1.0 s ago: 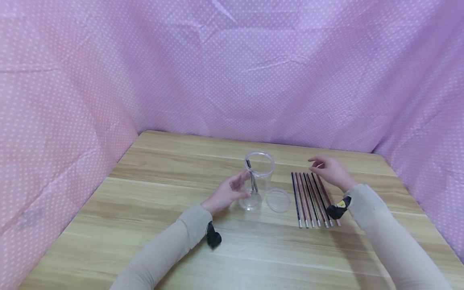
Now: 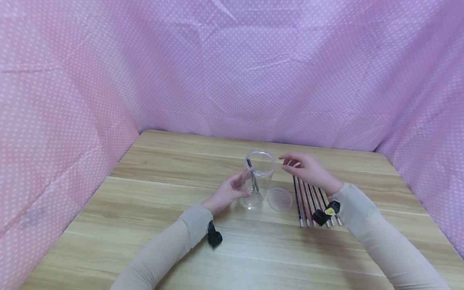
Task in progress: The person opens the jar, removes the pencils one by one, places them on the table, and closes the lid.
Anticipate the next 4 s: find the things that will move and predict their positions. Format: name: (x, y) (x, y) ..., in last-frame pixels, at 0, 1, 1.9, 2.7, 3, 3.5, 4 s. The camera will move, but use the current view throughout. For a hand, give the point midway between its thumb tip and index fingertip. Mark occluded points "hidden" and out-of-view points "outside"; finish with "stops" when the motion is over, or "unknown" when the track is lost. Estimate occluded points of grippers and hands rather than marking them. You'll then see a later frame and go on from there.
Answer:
right hand: (281, 164) (260, 165) (255, 175) (252, 172) (254, 170) (259, 170) (256, 166)

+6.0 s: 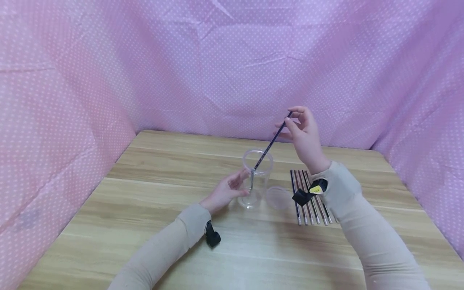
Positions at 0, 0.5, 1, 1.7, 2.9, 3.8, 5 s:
dark blue striped pencil: (272, 143) (277, 145) (275, 146) (271, 144) (308, 179) (339, 191) (336, 196)
right hand: (286, 114) (292, 117) (288, 119) (281, 122) (307, 154) (334, 171) (325, 179)

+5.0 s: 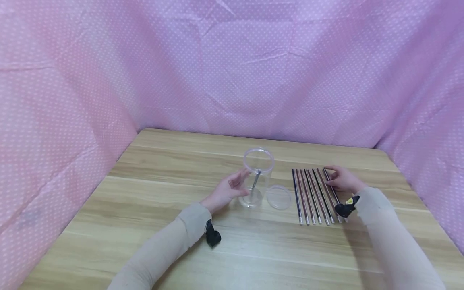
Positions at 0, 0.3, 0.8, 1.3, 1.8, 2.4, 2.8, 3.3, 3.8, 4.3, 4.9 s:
dark blue striped pencil: (334, 194) (333, 194) (333, 194) (326, 185) stops
right hand: (326, 178) (326, 178) (328, 177) (325, 169) (306, 167) (282, 161) (274, 163) (263, 173) (260, 175) (256, 172) (250, 162)

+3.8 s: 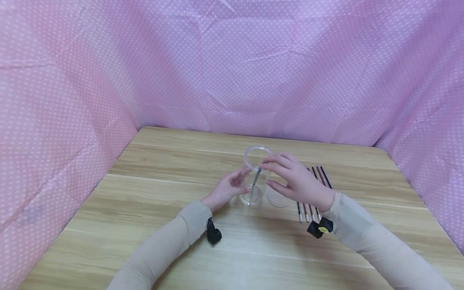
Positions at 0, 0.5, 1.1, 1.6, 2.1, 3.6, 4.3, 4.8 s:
dark blue striped pencil: (256, 178) (254, 176) (254, 172) (254, 166) (256, 167) (277, 132) (301, 158) (319, 183)
right hand: (261, 175) (257, 171) (251, 161) (256, 152) (258, 153) (294, 98) (301, 122) (312, 150)

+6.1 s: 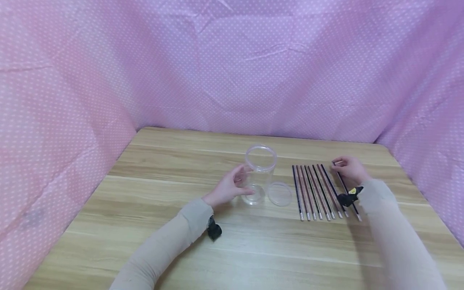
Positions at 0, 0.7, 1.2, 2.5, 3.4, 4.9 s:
dark blue striped pencil: (347, 192) (339, 188) (337, 188) (334, 184) stops
clear round plastic lid: (279, 193) (279, 193) (279, 193) (279, 193) (279, 192) (298, 156)
right hand: (334, 166) (329, 167) (327, 167) (309, 159) (276, 190) (295, 157)

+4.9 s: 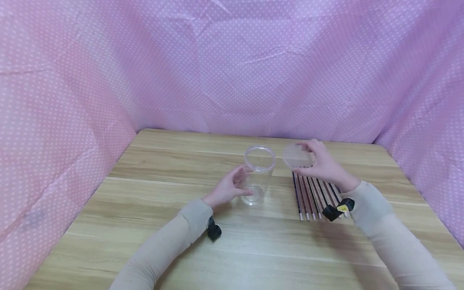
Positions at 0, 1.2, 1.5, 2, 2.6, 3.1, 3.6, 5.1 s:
clear round plastic lid: (297, 157) (261, 155) stops
right hand: (295, 158) (257, 156) (256, 158) (257, 158) (255, 157) (259, 153) (259, 154) (264, 151)

